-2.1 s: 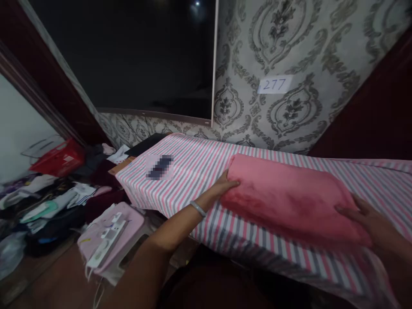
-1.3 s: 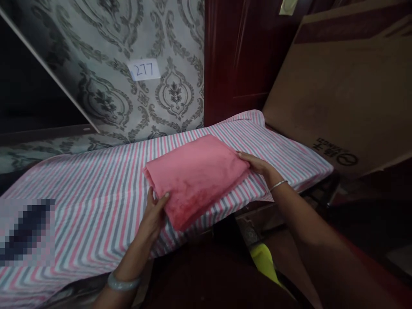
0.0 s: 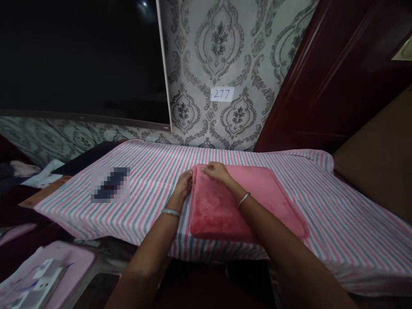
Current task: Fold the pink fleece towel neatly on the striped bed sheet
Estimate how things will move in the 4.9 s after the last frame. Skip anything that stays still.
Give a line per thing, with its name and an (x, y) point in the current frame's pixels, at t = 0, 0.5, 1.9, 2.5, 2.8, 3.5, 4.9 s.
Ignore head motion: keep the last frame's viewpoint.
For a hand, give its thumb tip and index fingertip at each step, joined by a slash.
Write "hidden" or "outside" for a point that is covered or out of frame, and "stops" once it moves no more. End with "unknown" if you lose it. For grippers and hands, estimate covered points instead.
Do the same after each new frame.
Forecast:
left hand: (196, 172)/(197, 171) (196, 173)/(195, 170) (202, 176)/(205, 173) (200, 174)/(203, 170) (200, 178)/(204, 172) (205, 179)/(209, 176) (204, 185)/(203, 189)

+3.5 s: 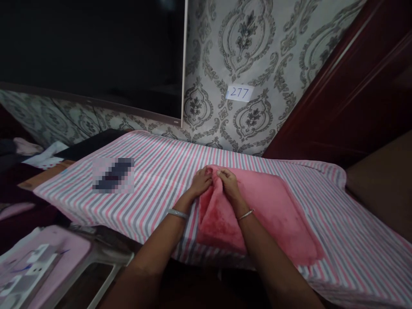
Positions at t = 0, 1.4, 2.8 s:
left hand: (212, 180)/(216, 177) (211, 186)/(209, 191) (199, 170)/(199, 165)
right hand: (217, 173)/(219, 175) (218, 173)/(220, 175) (200, 180)/(204, 168)

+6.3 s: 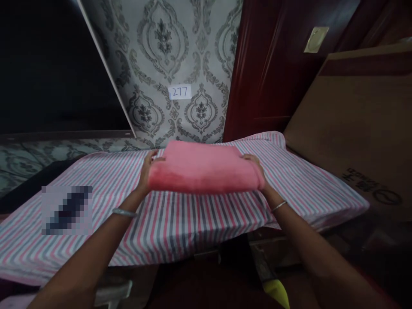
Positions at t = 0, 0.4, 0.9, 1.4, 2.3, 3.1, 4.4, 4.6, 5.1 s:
pink fleece towel: (206, 167) (204, 187) (205, 189) (202, 187) (203, 185) (203, 182) (204, 190) stops
left hand: (162, 160)/(158, 153) (160, 185)/(162, 180) (159, 199)/(158, 198) (160, 199)/(158, 198) (187, 169)/(180, 162) (188, 169)/(181, 161) (189, 172)/(180, 164) (188, 170)/(179, 164) (183, 168)/(174, 165)
right hand: (242, 163)/(240, 163) (245, 182)/(242, 181) (231, 180)/(228, 171) (226, 180)/(225, 171) (222, 172)/(223, 164) (234, 210)/(232, 195) (214, 164)/(216, 159) (215, 165)/(216, 160) (219, 163)/(220, 159)

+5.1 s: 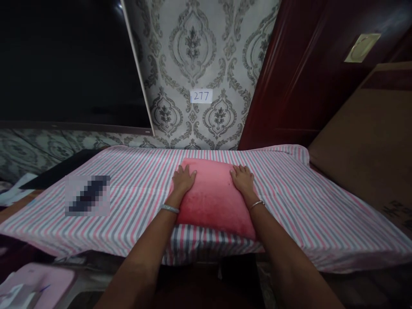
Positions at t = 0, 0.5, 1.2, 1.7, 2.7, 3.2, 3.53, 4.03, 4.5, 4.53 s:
left hand: (195, 171)/(187, 166) (197, 194)/(190, 180) (197, 195)/(190, 181) (190, 206)/(186, 193) (190, 202)/(188, 189) (229, 232)/(240, 212) (229, 233)/(240, 212) (183, 167)/(179, 165) unknown
right hand: (233, 171)/(234, 167) (196, 190)/(189, 181) (211, 167)/(211, 162) (181, 188)/(175, 181) (211, 187)/(206, 174) (226, 177)/(221, 169) (233, 164)/(233, 163) (245, 169)/(243, 172) stops

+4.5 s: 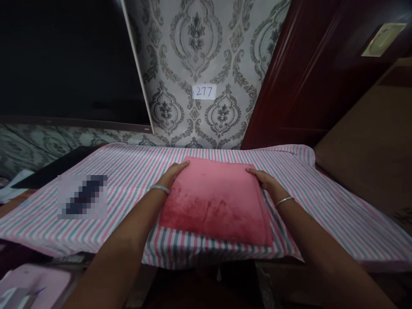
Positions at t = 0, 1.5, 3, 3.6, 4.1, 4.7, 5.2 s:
pink fleece towel: (218, 199) (217, 202) (220, 209) (220, 204) (223, 203) (206, 196) (209, 197)
right hand: (245, 171)/(244, 174) (274, 243)/(264, 224) unknown

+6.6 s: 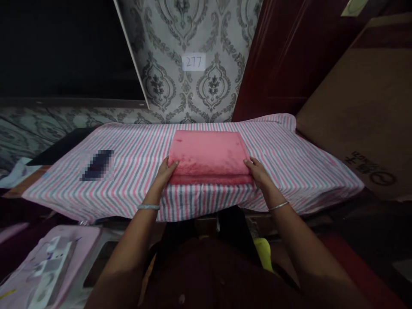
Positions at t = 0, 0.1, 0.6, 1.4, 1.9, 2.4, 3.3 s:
left hand: (179, 161)/(176, 156) (177, 161)/(175, 155) (176, 168)/(167, 157) (199, 172)/(199, 160) (190, 170)/(186, 158) (193, 184)/(190, 165) (170, 180)/(175, 167)
right hand: (245, 158)/(245, 155) (246, 159)/(247, 155) (244, 166)/(246, 156) (230, 162)/(230, 152) (229, 167)/(229, 157) (234, 184)/(236, 167) (249, 178)/(242, 162)

